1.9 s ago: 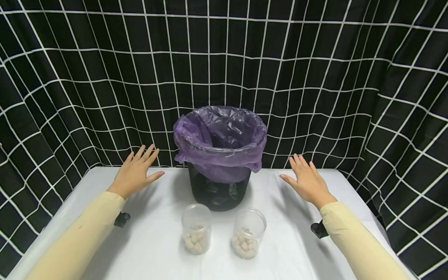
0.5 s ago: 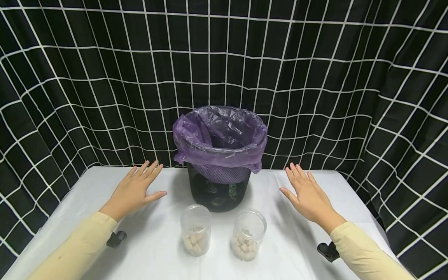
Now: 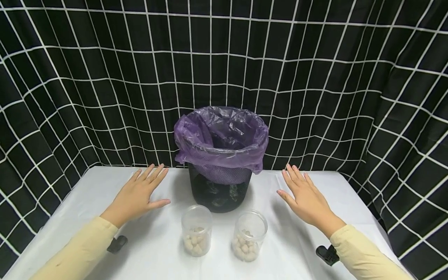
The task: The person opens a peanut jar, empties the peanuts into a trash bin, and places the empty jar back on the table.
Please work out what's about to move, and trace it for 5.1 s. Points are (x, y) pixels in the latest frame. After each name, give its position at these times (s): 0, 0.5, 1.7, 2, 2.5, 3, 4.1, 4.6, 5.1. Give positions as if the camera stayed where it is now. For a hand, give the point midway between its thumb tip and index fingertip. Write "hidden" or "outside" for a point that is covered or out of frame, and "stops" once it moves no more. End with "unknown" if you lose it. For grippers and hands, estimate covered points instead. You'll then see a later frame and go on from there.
left hand: (183, 180) (187, 187) (191, 201) (191, 203) (193, 210) (194, 214) (203, 219) (205, 220) (209, 221)
right hand: (285, 177) (282, 180) (268, 191) (262, 195) (252, 201) (240, 204) (215, 210) (210, 211) (209, 212)

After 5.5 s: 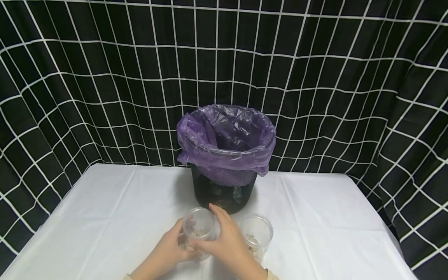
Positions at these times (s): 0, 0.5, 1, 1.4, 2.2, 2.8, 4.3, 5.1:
clear plastic peanut jar: (198, 235) (198, 235) (198, 234) (203, 224) (222, 202) (223, 201) (223, 206) (222, 208)
clear round jar lid: (199, 222) (199, 223) (200, 222) (210, 213) (238, 194) (240, 196) (245, 201) (244, 202)
left hand: (212, 224) (211, 227) (212, 227) (216, 217) (230, 198) (228, 196) (229, 201) (229, 203)
right hand: (213, 213) (209, 215) (211, 213) (220, 206) (247, 189) (248, 190) (250, 193) (249, 194)

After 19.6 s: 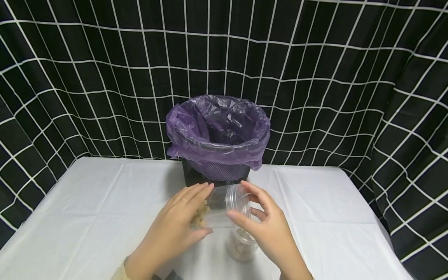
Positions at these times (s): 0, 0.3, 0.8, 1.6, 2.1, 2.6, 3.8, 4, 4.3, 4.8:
clear plastic peanut jar: (214, 207) (211, 205) (201, 201) (155, 181) (145, 175) stops
clear round jar lid: (239, 204) (240, 202) (239, 204) (205, 223) (190, 225) (188, 226) (187, 236) stops
left hand: (222, 202) (221, 201) (209, 196) (169, 179) (160, 176) stops
right hand: (243, 190) (244, 190) (242, 192) (209, 210) (196, 214) (196, 215) (196, 226) stops

